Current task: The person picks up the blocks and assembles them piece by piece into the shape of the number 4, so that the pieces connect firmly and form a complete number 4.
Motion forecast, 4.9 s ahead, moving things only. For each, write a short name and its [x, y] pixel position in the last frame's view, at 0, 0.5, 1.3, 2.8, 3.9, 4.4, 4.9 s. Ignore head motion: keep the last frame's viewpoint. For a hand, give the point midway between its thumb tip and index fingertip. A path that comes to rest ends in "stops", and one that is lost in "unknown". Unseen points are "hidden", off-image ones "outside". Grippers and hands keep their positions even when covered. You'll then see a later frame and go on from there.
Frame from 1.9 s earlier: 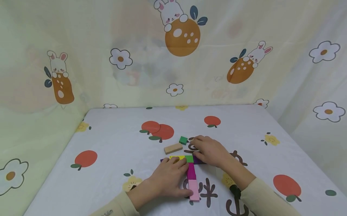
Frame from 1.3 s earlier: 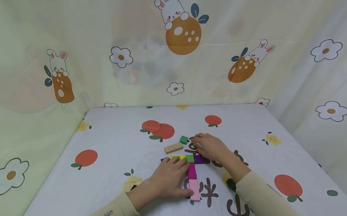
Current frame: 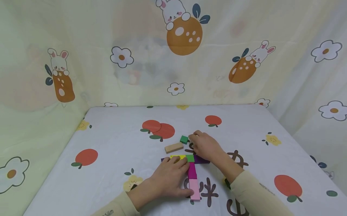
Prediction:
long plain wooden block: [191, 139] [188, 142] [187, 144] stops
right hand: [197, 141] [192, 140] [192, 141] [189, 147] [194, 154] [194, 154] [195, 162]

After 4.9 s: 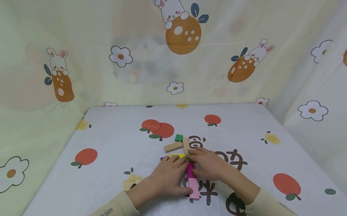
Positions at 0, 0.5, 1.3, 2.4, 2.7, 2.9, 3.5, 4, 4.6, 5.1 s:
left hand: [197, 173] [195, 168] [175, 160] [171, 157] [172, 156] [173, 155] [173, 155] [173, 156] [177, 163] [179, 166]

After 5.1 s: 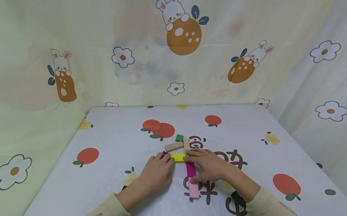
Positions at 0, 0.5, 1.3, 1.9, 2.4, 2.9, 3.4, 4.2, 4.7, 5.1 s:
right hand: [191, 168] [191, 168] [183, 145] [179, 141] [174, 144] [174, 148] [174, 148] [173, 150] [173, 149] [177, 140]

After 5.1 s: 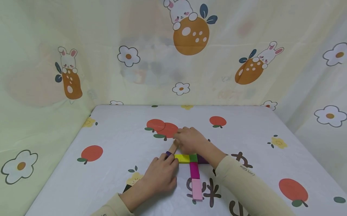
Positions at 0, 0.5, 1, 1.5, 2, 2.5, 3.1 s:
right hand: [181, 141] [186, 137] [186, 136] [184, 135] [183, 136] [184, 137] [187, 137]

